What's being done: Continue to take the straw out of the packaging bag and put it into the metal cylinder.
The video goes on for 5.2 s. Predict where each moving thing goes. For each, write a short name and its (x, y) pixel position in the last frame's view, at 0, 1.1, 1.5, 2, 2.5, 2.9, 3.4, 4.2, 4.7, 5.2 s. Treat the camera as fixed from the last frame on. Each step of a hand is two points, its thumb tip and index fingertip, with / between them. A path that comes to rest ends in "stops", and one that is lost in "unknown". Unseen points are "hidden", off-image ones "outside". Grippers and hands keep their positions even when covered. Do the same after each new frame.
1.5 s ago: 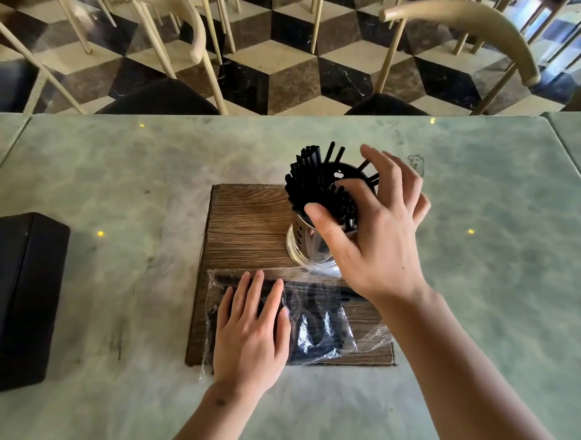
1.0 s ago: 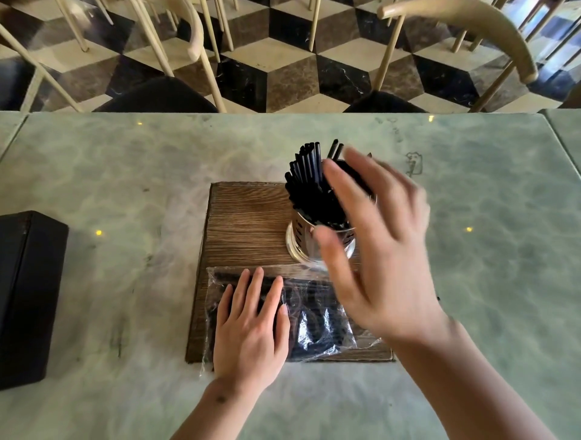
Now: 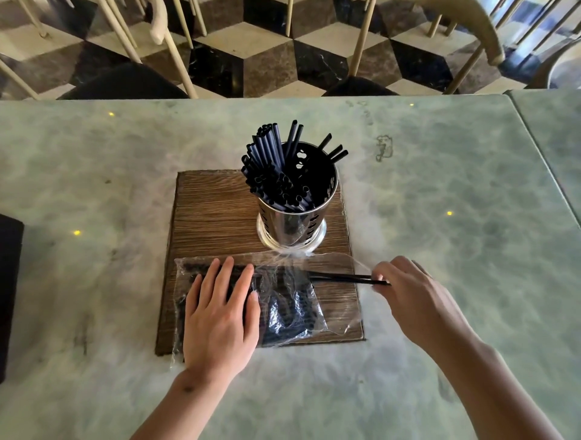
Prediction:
bundle of black straws: hidden hidden hidden hidden hidden (297, 277) (309, 277) (363, 280) (389, 249) (366, 260)
left hand: (247, 290)/(242, 267) (235, 291)/(234, 267) (228, 287)/(227, 263) (233, 286)/(234, 264) (238, 287)/(240, 266) (258, 301)/(249, 257) (263, 293)/(263, 278) (279, 323)/(251, 266) (243, 312)/(221, 256) (261, 302)/(257, 265)
right hand: (375, 287)/(377, 284) (320, 288)/(313, 280) (338, 270)/(332, 257) (278, 303)/(283, 253) (288, 293)/(276, 274) (310, 277)/(298, 262) (305, 285)/(312, 260) (364, 248)/(335, 263) (372, 212)/(367, 244) (345, 228)/(344, 255)

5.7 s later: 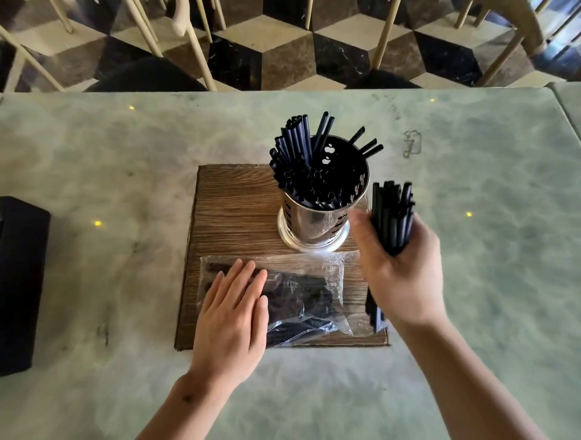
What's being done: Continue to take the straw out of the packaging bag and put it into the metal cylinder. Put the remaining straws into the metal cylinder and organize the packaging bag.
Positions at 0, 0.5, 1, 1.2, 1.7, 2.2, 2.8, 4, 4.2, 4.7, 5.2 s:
bundle of black straws: (389, 249) (377, 124) (427, 2) (426, 90) (375, 196) (353, 192) hidden hidden hidden hidden hidden
bundle of black straws: hidden hidden hidden hidden hidden hidden hidden (283, 295) (278, 293) (275, 293) (319, 302)
left hand: (261, 292)/(260, 273) (259, 296)/(261, 273) (262, 296)/(262, 273) (263, 296)/(263, 272) (263, 296)/(264, 271) (261, 295)/(262, 272) (264, 295)/(265, 268) (260, 298)/(259, 266) (257, 299)/(250, 264) (256, 291)/(253, 264) (257, 293)/(252, 270)
right hand: (356, 211)/(377, 246) (314, 84)/(321, 90) outside (390, 19)/(390, 110) (358, 148)/(345, 168) (333, 184)/(323, 180) (410, 180)/(421, 143) (303, 303)/(305, 289) (290, 304)/(292, 284) (277, 291)/(288, 281) (364, 262)/(354, 264)

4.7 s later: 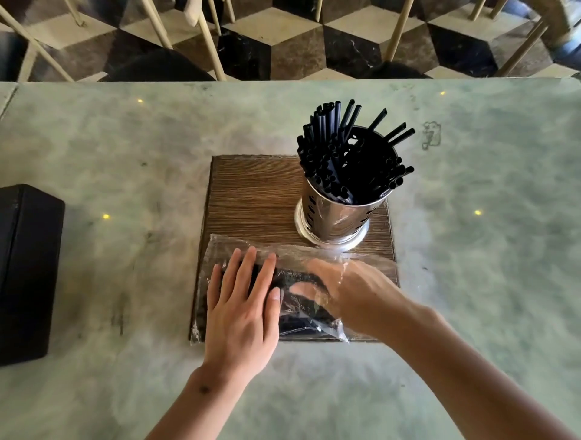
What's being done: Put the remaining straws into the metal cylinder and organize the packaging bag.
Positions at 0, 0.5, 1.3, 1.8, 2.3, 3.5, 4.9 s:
bundle of black straws: (290, 286) (335, 295) (393, 264) (429, 248) (406, 265) outside hidden
right hand: (293, 283)/(302, 274) (383, 256)/(372, 257) (398, 222)/(393, 262) (395, 214)/(387, 215) (390, 225)/(385, 233) outside (323, 165)/(363, 111)

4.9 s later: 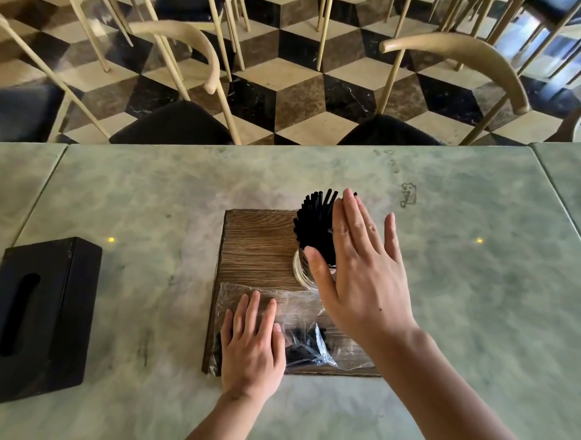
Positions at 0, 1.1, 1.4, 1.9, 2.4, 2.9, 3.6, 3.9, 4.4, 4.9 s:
clear plastic bag of straws: (292, 331) (292, 332) (294, 334) (286, 338) (290, 341) (285, 335) (286, 335) (296, 339) (302, 340) (304, 347)
left hand: (274, 325)/(270, 305) (275, 325)/(272, 299) (278, 327)/(274, 299) (282, 338)/(276, 303) (281, 341)/(267, 310) (278, 342)/(273, 306) (277, 324)/(276, 294) (285, 330)/(277, 298) (312, 354)/(306, 320) (314, 353)/(312, 319)
right hand: (313, 247)/(343, 204) (319, 369)/(324, 359) (343, 365)/(343, 367) (288, 341)/(284, 316) (308, 342)/(315, 310) (290, 348)/(293, 315) (289, 331)/(296, 299) (371, 334)/(397, 316) (382, 363)/(401, 358) (358, 382)/(372, 344)

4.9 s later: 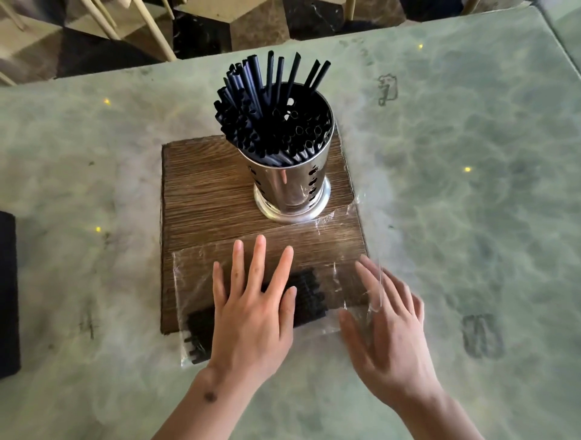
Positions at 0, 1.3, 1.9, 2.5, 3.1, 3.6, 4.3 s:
clear plastic bag of straws: (277, 283) (255, 284) (261, 281) (252, 286) (251, 290) (256, 282) (254, 284)
left hand: (290, 288)/(285, 252) (319, 275)/(319, 237) (268, 259)/(266, 226) (297, 274)/(299, 236) (297, 278)/(289, 240) (248, 284)/(238, 250) (254, 286)/(241, 249)
right hand: (344, 310)/(358, 266) (345, 301)/(330, 257) (341, 305)/(314, 265) (331, 311)/(309, 270) (307, 272)/(309, 231) (273, 277)/(277, 237) (275, 279)/(279, 236)

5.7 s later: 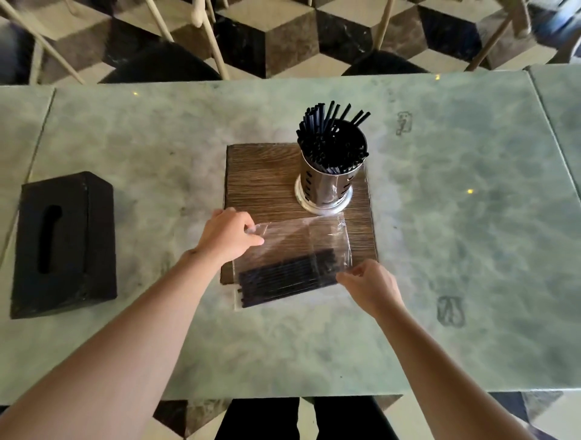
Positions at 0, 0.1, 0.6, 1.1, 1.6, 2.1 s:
clear plastic bag of straws: (292, 259) (291, 264) (248, 226) (257, 210) stops
left hand: (261, 241)/(253, 234) (253, 242)/(250, 242) (203, 252)/(203, 255) (219, 236)/(220, 240) (231, 247)/(209, 225) (257, 267)/(246, 236)
right hand: (340, 274)/(351, 278) (338, 274)/(348, 275) (279, 225)/(275, 221) (286, 202)/(288, 200) (273, 236)/(283, 208) (264, 255)/(272, 226)

